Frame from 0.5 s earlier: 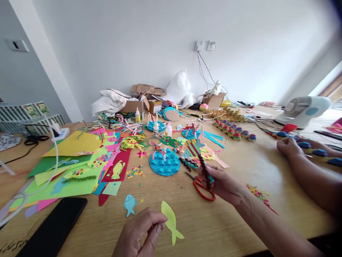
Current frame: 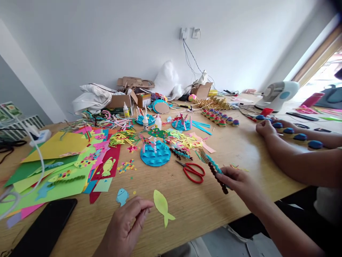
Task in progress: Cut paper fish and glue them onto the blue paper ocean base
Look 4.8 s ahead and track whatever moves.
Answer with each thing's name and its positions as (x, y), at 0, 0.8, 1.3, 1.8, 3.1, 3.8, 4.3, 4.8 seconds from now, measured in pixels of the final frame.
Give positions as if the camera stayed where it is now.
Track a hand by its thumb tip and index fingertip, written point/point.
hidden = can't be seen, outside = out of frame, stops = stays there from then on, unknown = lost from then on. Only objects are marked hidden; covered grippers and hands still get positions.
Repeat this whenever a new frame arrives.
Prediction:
short teal twisted strip: (181, 152) (181, 152) (181, 152) (181, 152) (178, 149) (173, 174) (170, 192) (173, 189)
bunch of long teal and brown twisted strips with pink cutout: (216, 172) (219, 185) (222, 187) stops
left hand: (148, 209)/(156, 210) (151, 219)/(158, 214) unknown
right hand: (213, 174)/(217, 180) (209, 169)/(207, 170) (188, 152)/(186, 154) (185, 156)/(185, 155) (183, 155)/(184, 154) (182, 177)/(181, 180) (182, 194)/(181, 201) (170, 191)/(167, 192)

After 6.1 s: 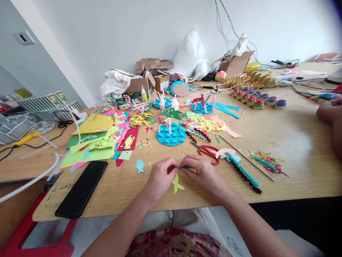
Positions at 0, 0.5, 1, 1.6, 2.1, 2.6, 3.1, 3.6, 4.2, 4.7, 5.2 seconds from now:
short teal twisted strip: (185, 168) (177, 171) (176, 173) hidden hidden hidden hidden (175, 173) (175, 174) hidden hidden
left hand: (175, 169)/(179, 170) (171, 172)/(177, 171) (165, 174)/(175, 175) (170, 179)/(180, 174) (172, 178)/(179, 175) (172, 177)/(178, 177) (172, 178)/(177, 178) (165, 174)/(178, 173) (166, 174)/(178, 175) (171, 177)/(178, 176) (170, 176)/(176, 178)

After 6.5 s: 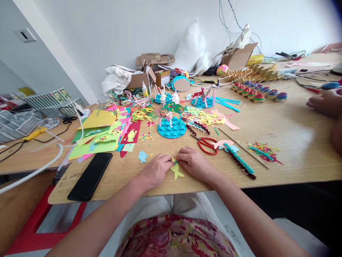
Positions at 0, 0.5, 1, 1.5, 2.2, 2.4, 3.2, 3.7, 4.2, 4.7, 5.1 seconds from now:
left hand: (170, 166)/(177, 167) (167, 166)/(177, 163) (171, 165)/(179, 166) (163, 165)/(177, 163) (164, 166)/(177, 164) (163, 166)/(176, 164) (172, 165)/(178, 166) (169, 167)/(179, 165) (159, 166)/(172, 167) (163, 160)/(161, 149) (164, 159)/(165, 146)

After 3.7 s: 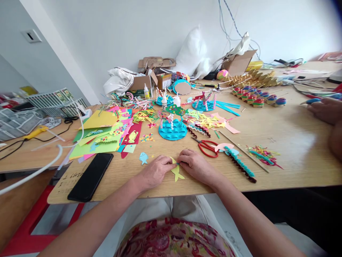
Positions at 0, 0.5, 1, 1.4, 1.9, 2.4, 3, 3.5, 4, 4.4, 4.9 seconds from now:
short teal twisted strip: (177, 164) (177, 165) (177, 161) (179, 163) (179, 164) (180, 165) (181, 166) (190, 163) stops
left hand: (170, 168)/(180, 167) (160, 167)/(173, 168) (164, 161)/(162, 150) (165, 160)/(166, 148) (170, 157)/(178, 151) (172, 155)/(176, 145) (170, 159)/(177, 152) (166, 167)/(168, 157) (166, 182)/(166, 169) (169, 184)/(166, 166) (176, 168)/(172, 155)
right hand: (179, 162)/(176, 165) (181, 162)/(176, 165) (180, 160)/(177, 162) (181, 160)/(178, 163) (182, 162)/(179, 166) (183, 164)/(179, 167) (184, 164)/(180, 167) (189, 180)/(186, 178) (186, 180)/(186, 182) (187, 181)/(188, 186) (189, 180)/(190, 186)

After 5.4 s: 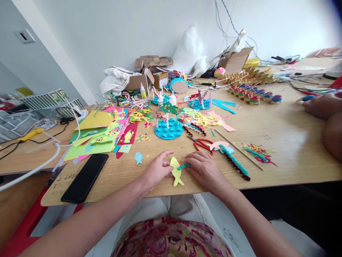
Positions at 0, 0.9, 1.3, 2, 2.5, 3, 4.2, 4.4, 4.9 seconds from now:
yellow paper fish: (176, 171) (172, 163) (171, 164) (171, 164) (169, 162) (168, 162) stops
left hand: (176, 169)/(175, 153) (177, 165)/(169, 147) (176, 166)/(169, 147) (175, 167)/(169, 147) (174, 166)/(169, 145) (173, 165)/(168, 144) stops
right hand: (188, 166)/(184, 164) (182, 165)/(182, 167) (179, 167)/(180, 168) (179, 165)/(179, 170) (177, 164)/(177, 169) (175, 164)/(176, 169) (175, 167)/(174, 163) (179, 166)/(178, 167) (182, 164)/(179, 165)

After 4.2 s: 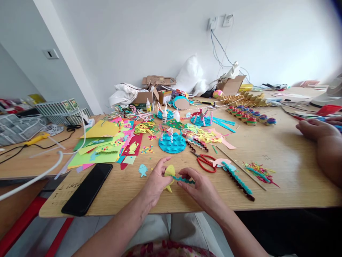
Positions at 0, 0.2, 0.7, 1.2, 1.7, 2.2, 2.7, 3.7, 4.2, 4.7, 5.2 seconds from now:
yellow paper fish: (170, 176) (169, 175) (171, 175) (171, 176) (171, 172) (170, 167) (171, 165) (172, 158) (173, 153) (194, 132) (192, 123)
short teal twisted strip: (184, 180) (184, 180) (185, 180) (184, 179) (182, 176) (181, 171) (179, 166) (179, 161) (180, 156) (201, 134) (198, 123)
left hand: (174, 180)/(171, 158) (174, 179)/(171, 158) (175, 179)/(172, 159) (176, 178)/(172, 159) (175, 174)/(172, 156) (174, 161)/(173, 155) (175, 165)/(175, 152) (175, 154)/(175, 147) (172, 147)/(173, 145) (174, 152)/(175, 150) (179, 160)/(182, 160)
right hand: (179, 182)/(178, 178) (184, 181)/(183, 182) (187, 179)/(184, 180) (187, 178)/(184, 180) (186, 175)/(184, 177) (184, 170)/(181, 172) (185, 167)/(182, 170) (184, 160)/(182, 164) (185, 156)/(183, 159) (206, 137)/(205, 138) (198, 125)/(198, 126)

